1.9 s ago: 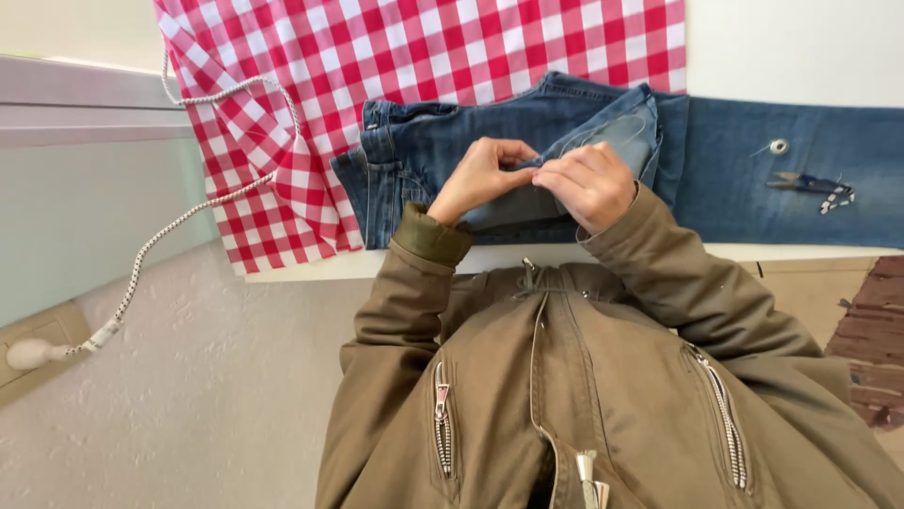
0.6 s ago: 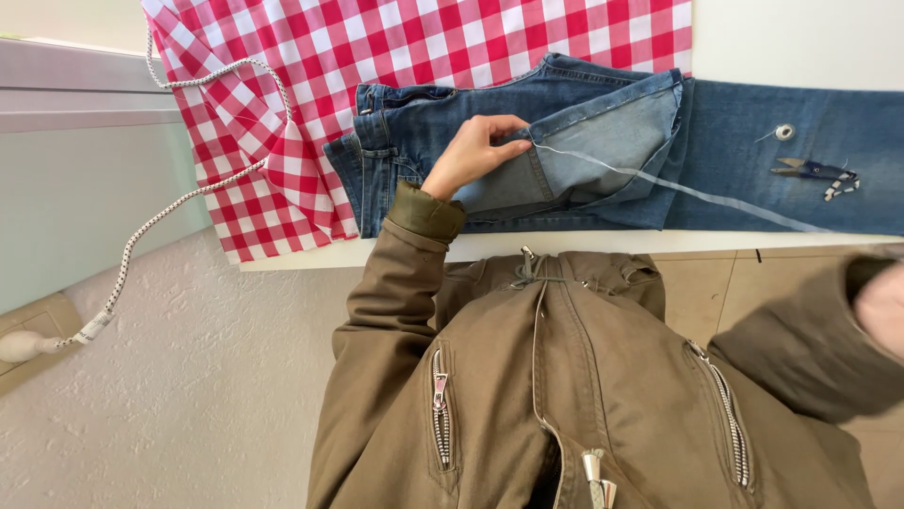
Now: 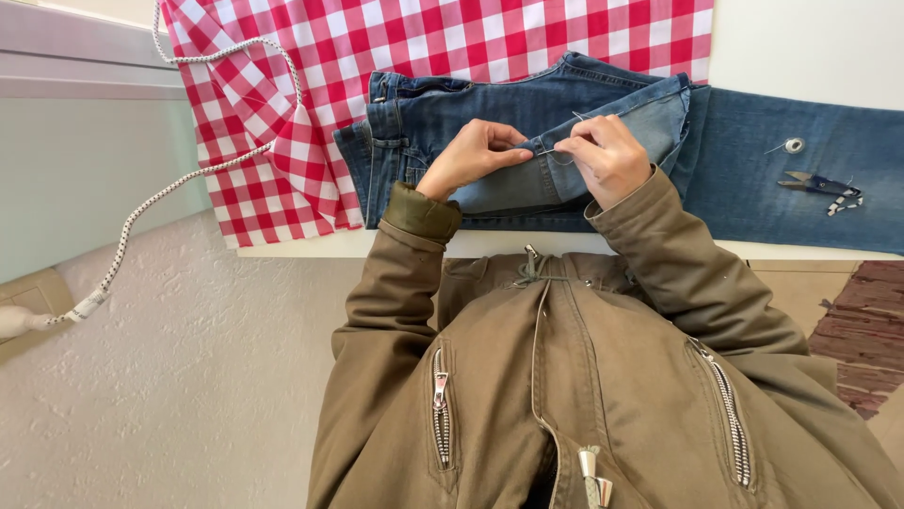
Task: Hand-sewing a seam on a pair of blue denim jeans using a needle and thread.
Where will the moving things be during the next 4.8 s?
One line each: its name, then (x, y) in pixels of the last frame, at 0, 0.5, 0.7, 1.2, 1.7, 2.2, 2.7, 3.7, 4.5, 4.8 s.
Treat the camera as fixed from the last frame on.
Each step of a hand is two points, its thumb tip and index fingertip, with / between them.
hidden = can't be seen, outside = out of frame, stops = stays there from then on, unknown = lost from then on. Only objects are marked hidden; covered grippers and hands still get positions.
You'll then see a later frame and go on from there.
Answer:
sewing needle with white thread: (548, 151) (546, 152) (546, 151) (541, 153) (554, 150) (555, 148) (556, 148) (543, 179) stops
left hand: (528, 157)/(530, 155) (529, 162)/(529, 157) (530, 161)/(530, 156) (531, 161)/(526, 153) (534, 160)/(531, 156) (534, 164)/(535, 159) (535, 163)/(542, 157) (532, 172)/(536, 164) (528, 181)/(532, 174) (528, 183)/(532, 175)
right hand: (570, 153)/(560, 147) (567, 154)/(558, 148) (568, 152)/(559, 146) (555, 164)/(546, 153) (573, 152)/(565, 146) (571, 148)/(566, 141) (567, 148)/(567, 142) (693, 186)/(665, 208) (824, 147)/(737, 82) (845, 144)/(765, 66)

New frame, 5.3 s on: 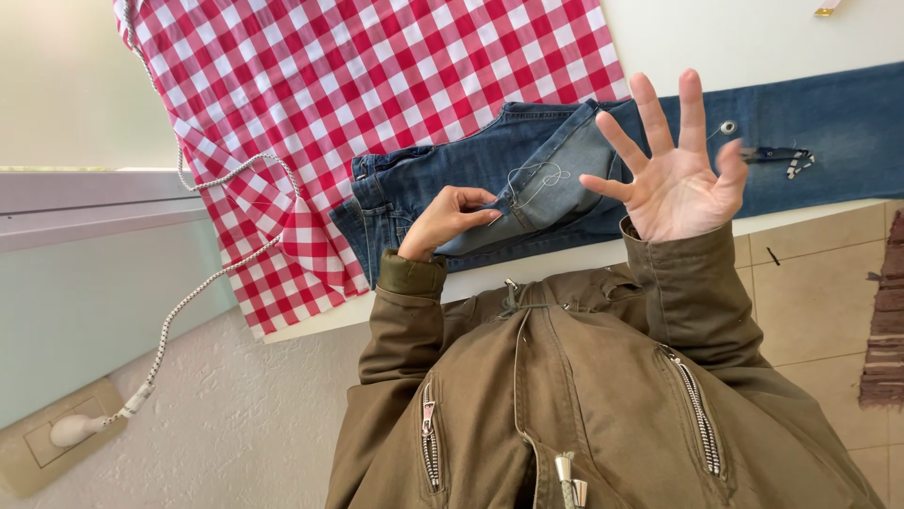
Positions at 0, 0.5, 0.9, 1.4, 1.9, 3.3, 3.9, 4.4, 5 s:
sewing needle with white thread: (508, 209) (508, 209) (508, 209) (533, 190) (516, 207) (791, 187) (525, 207) stops
left hand: (496, 215)/(500, 207) (502, 217)/(504, 211) (504, 215)/(508, 211) (515, 212)/(519, 208) (511, 211)/(517, 206) (504, 204)/(505, 202) (507, 221)/(506, 217) (508, 219)/(499, 209) (510, 223)/(507, 213)
right hand: (745, 151)/(692, 70) (691, 220)/(688, 204) (702, 206)/(695, 201) (546, 207)/(542, 194) (523, 218)/(522, 212) (822, 202)/(818, 207) (547, 206)/(537, 201) (539, 214)/(527, 204) (542, 206)/(535, 203)

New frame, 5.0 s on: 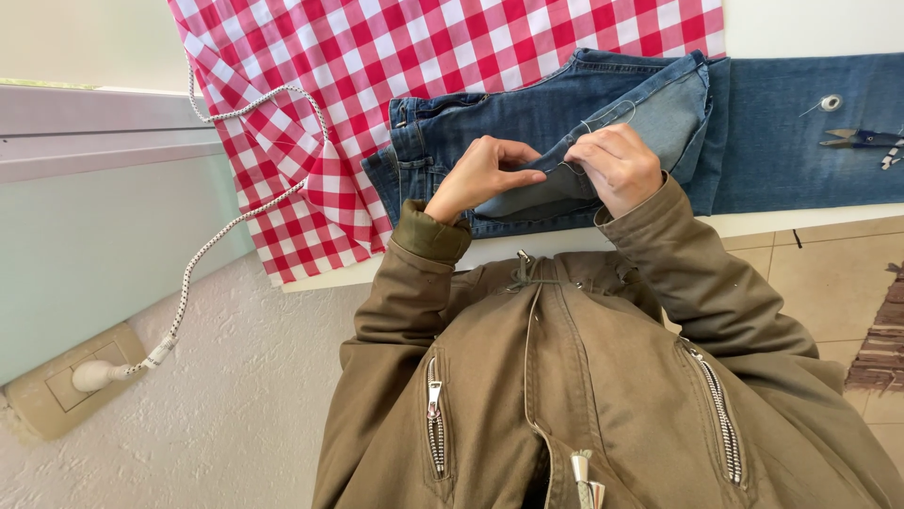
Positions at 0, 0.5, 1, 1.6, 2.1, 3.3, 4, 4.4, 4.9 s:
sewing needle with white thread: (559, 164) (559, 165) (553, 167) (500, 225) (833, 246) (532, 163) (542, 162) (548, 158) (537, 164)
left hand: (540, 177)/(538, 166) (542, 178)/(546, 171) (544, 177)/(547, 170) (531, 165)/(529, 155) (522, 163)/(525, 152) (516, 177)/(521, 169) (523, 174)/(523, 164) (528, 176)/(530, 171) (526, 174)/(532, 168)
right hand: (580, 159)/(572, 154) (576, 161)/(569, 157) (565, 166)/(563, 159) (525, 246)/(507, 235) (890, 275)/(843, 261) (556, 168)/(545, 158) (563, 159)/(551, 154) (566, 152)/(557, 147) (546, 165)/(546, 156)

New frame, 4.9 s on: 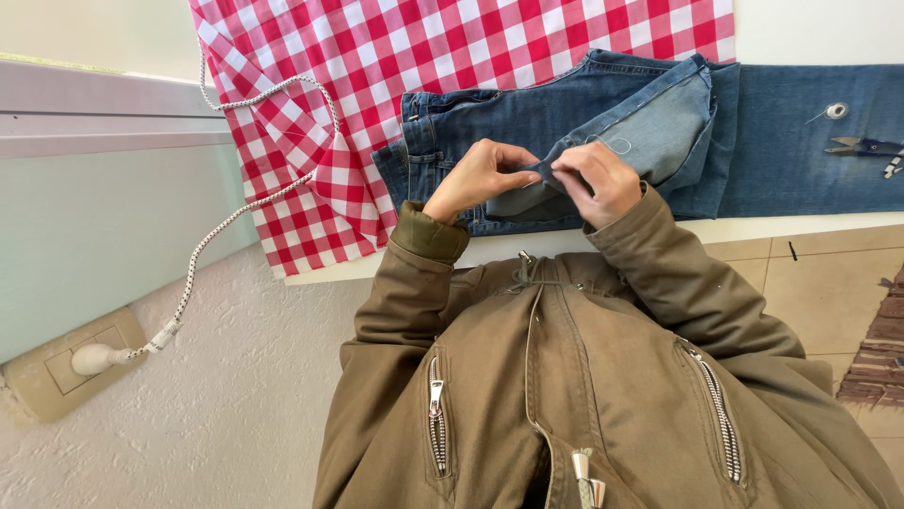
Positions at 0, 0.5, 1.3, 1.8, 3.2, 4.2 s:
sewing needle with white thread: (549, 170) (528, 172) (844, 198) (528, 146) (535, 156) (522, 168)
left hand: (537, 179)/(542, 173) (536, 173)/(540, 171) (525, 163)/(532, 158) (517, 165)/(510, 159) (520, 171)/(518, 161) (526, 173)/(528, 167)
right hand: (558, 171)/(560, 162) (540, 197)/(527, 183) outside/(885, 238) (535, 145)/(536, 140) (545, 151)/(542, 147) (534, 174)/(527, 166)

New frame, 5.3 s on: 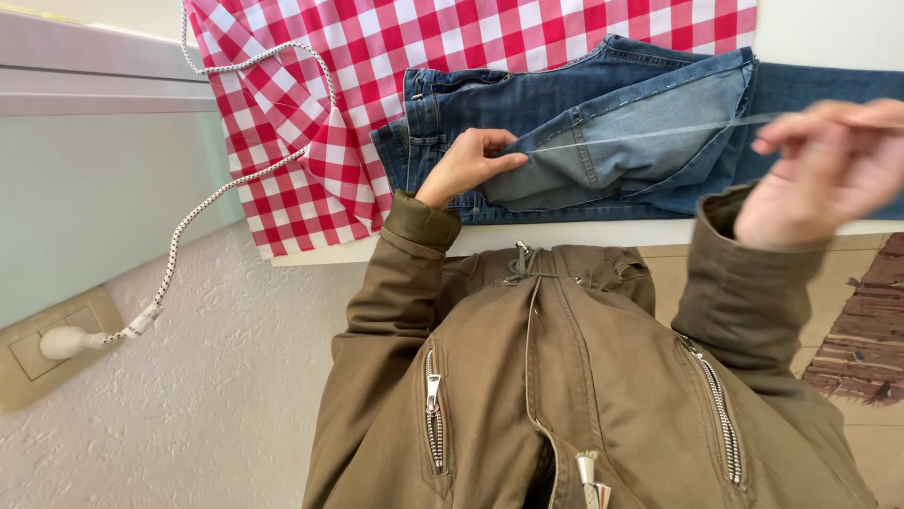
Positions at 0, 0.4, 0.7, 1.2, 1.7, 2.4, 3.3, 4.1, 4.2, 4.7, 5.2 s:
sewing needle with white thread: (777, 120) (534, 165) (533, 164) (533, 163) (542, 164) (538, 164) (513, 192) (620, 145) (548, 160) (534, 160) (537, 160)
left hand: (522, 157)/(521, 157) (520, 177)/(520, 171) (522, 177)/(516, 173) (520, 176)/(515, 164) (525, 176)/(523, 170) (531, 176)/(534, 168) (522, 165)/(524, 162) (514, 173)/(514, 165) (515, 174)/(513, 169) stops
right hand: (845, 122)/(839, 125) (558, 167)/(547, 158) (558, 164)/(545, 155) (550, 171)/(539, 154) (559, 157)/(555, 152) (560, 161)/(555, 154) (530, 195)/(521, 184) (633, 129)/(636, 135) (576, 157)/(569, 150) (557, 163)/(548, 154) (558, 158)/(548, 151)

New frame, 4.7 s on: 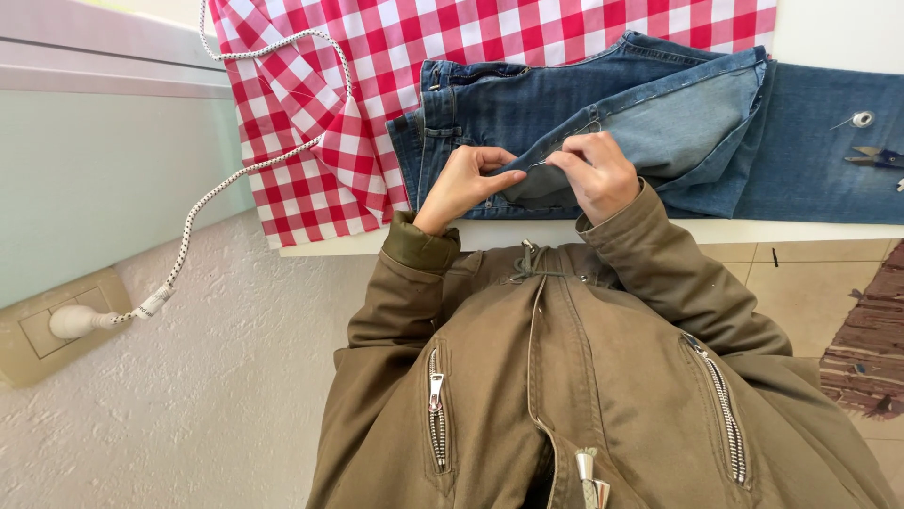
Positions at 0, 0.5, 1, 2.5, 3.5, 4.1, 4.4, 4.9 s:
sewing needle with white thread: (540, 164) (543, 164) (547, 164) (559, 248) (541, 167) (527, 168) (543, 171) (549, 167)
right hand: (563, 167)/(554, 158) (564, 163)/(555, 155) (561, 160)/(555, 155) (589, 264)/(587, 260) (568, 165)/(557, 157) (548, 182)/(536, 162) (565, 169)/(551, 160) (565, 161)/(558, 154)

